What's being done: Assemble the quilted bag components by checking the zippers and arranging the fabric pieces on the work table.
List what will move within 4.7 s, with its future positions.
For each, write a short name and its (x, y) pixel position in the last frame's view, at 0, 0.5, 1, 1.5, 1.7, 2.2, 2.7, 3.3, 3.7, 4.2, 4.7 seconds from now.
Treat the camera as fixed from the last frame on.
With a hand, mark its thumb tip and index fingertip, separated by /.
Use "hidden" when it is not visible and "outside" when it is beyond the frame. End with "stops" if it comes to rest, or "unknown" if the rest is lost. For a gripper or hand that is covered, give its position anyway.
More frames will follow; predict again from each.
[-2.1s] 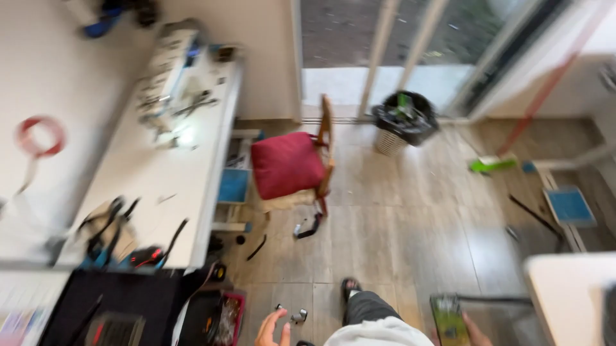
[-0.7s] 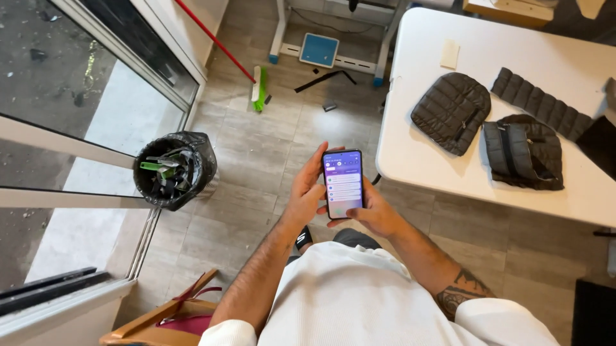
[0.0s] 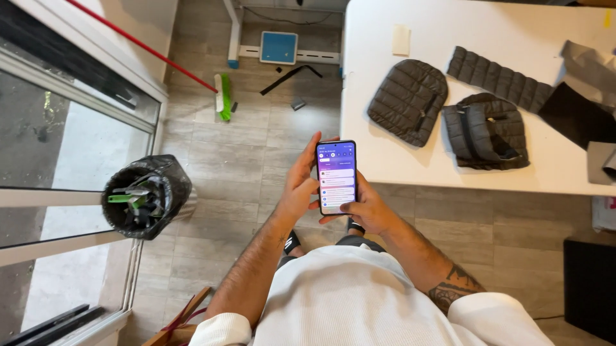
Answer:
smartphone: (337, 177) (446, 137) (496, 126) (496, 273) (528, 288) hidden hidden hidden hidden hidden hidden
dark fabric strip with long zipper: (474, 137) (474, 137) (474, 137) (474, 137) (474, 137) (474, 137) (451, 150) (533, 132) (615, 105) outside outside
metal zipper slider: hidden hidden hidden hidden hidden hidden hidden (552, 103) outside outside outside
left hand: (317, 188)/(320, 132) (427, 142)/(445, 87) (435, 126)/(451, 106) (514, 244)/(520, 253) (570, 246)/(561, 250) (562, 160)/(565, 154) (462, 133)/(438, 110) (559, 131)/(546, 118) outside outside outside
right hand: (333, 211)/(334, 163) (437, 179)/(435, 130) (524, 129)/(487, 122) (484, 273)/(483, 268) (518, 281)/(505, 279) (570, 263)/(552, 254) (574, 213)/(565, 214) (564, 100)/(545, 95) outside outside outside

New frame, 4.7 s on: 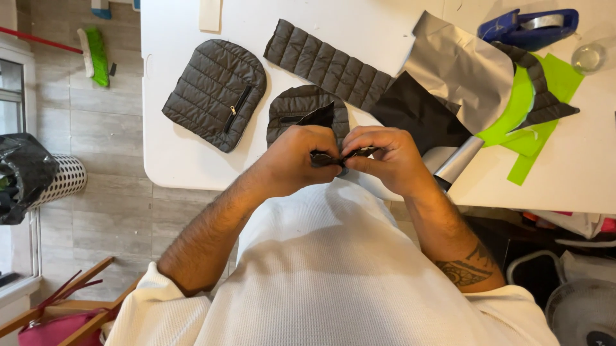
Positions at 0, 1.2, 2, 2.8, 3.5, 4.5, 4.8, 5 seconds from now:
dark fabric strip with long zipper: (335, 157) (338, 155) (336, 168) (338, 166) (334, 157) (336, 158) (339, 145) (335, 140)
metal zipper slider: (342, 160) (346, 152) (342, 159) (344, 152) (342, 157) (345, 140) (337, 147) (329, 157)
left hand: (333, 168)/(342, 165) (339, 158)/(342, 151) (335, 160)/(340, 157) (338, 155)/(343, 149) (336, 161)/(326, 144) (344, 137)/(342, 145) (338, 126)/(336, 138) (329, 116)/(326, 125)
right hand: (342, 165)/(347, 156) (342, 156)/(353, 151) (343, 154)/(346, 154) (346, 149)/(348, 147) (343, 152)/(347, 153) (337, 145)/(343, 150) (339, 147)/(345, 156) (334, 157)/(338, 163)

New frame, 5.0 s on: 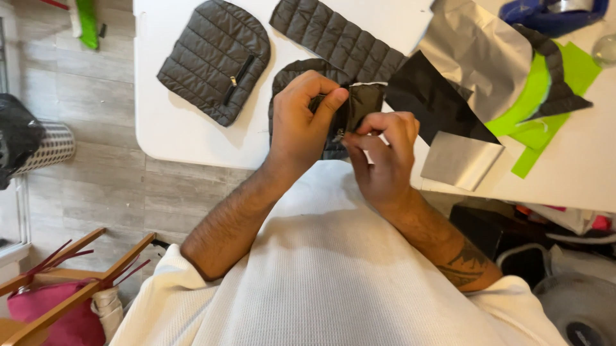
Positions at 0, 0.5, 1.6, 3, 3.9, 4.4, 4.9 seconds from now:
dark fabric strip with long zipper: (348, 115) (343, 116) (352, 112) (352, 114) (352, 126) (351, 130) (359, 139)
metal zipper slider: (341, 134) (348, 124) (361, 109) (350, 131) (352, 129) (365, 116) (411, 82)
left hand: (344, 87)/(340, 98) (348, 107)/(347, 63) (356, 126)/(350, 63) (342, 139)/(343, 82) (341, 138)/(345, 81) (356, 145)/(348, 103) (350, 147)/(350, 129)
right hand: (347, 134)/(350, 141) (352, 119)/(355, 120) (370, 102)/(374, 110) (349, 134)/(358, 137) (356, 127)/(363, 132) (371, 116)/(377, 120) (420, 83)/(421, 87)

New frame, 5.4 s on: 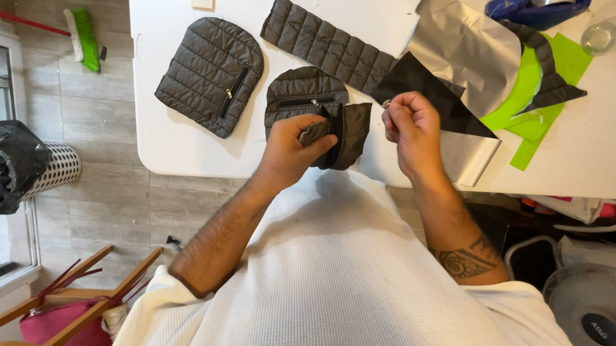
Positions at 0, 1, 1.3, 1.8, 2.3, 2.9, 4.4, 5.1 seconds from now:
dark fabric strip with long zipper: (341, 137) (308, 134) (307, 139) (306, 150) (313, 158) (317, 163) (315, 163) (321, 148)
metal zipper slider: (386, 104) (379, 125) (378, 125) (361, 126) (351, 133) (332, 140) (322, 137) (333, 140)
left hand: (333, 137)/(330, 128) (305, 118)/(304, 112) (302, 125)/(302, 113) (306, 134)/(308, 129) (314, 145)/(315, 140) (317, 150)/(320, 148) (315, 142)/(319, 140) (323, 140)/(323, 136)
right hand: (393, 103)/(392, 105) (380, 132)/(377, 113) (384, 127)/(383, 117) (366, 132)/(364, 114) (357, 133)/(356, 122) (327, 145)/(337, 137) (321, 138)/(325, 131) (329, 141)/(340, 126)

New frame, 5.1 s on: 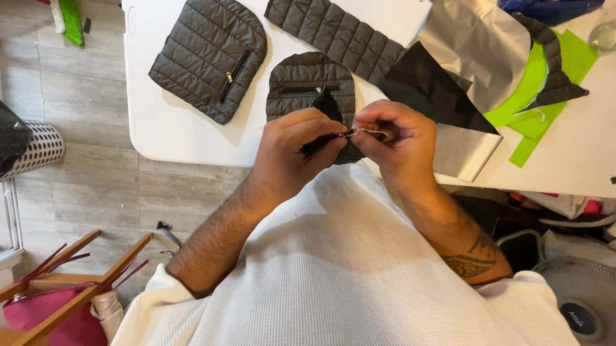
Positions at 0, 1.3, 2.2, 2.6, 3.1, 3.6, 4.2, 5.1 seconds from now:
dark fabric strip with long zipper: (339, 141) (340, 154) (342, 153) (342, 151) (344, 156) (341, 149) (335, 149) (342, 142)
right hand: (346, 133)/(358, 118) (347, 142)/(356, 141) (352, 139)/(360, 128) stops

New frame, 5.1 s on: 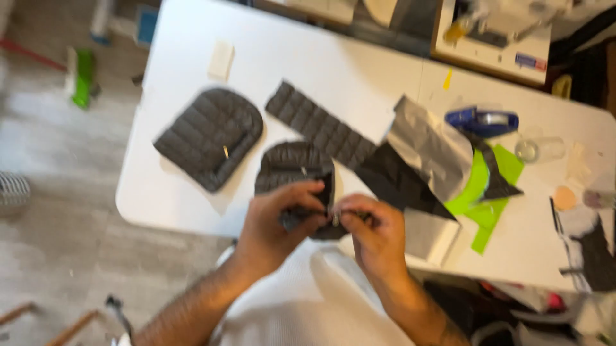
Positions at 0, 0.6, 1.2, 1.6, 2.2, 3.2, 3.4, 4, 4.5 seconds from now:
dark fabric strip with long zipper: (325, 217) (312, 208) (307, 219) (312, 225) (310, 213) (304, 204) (300, 202) (290, 191) (308, 177)
metal zipper slider: (334, 215) (329, 221) (326, 236) (321, 229) (318, 230) (304, 214) (303, 213) (302, 210) (322, 149)
left hand: (322, 216)/(322, 204) (319, 223)/(324, 193) (317, 230)/(319, 207) (314, 225)/(317, 202) (321, 219)/(323, 211) (301, 187)/(300, 183) (294, 179)/(295, 171) (273, 155)/(262, 131) (307, 217)/(305, 206)
right hand: (335, 213)/(340, 208) (326, 219)/(329, 213) (321, 231)/(323, 225) (318, 226)/(321, 216) (320, 226)/(333, 202) (313, 212)/(312, 216) (314, 208)/(311, 210) (312, 204)/(308, 208) (334, 149)/(332, 143)

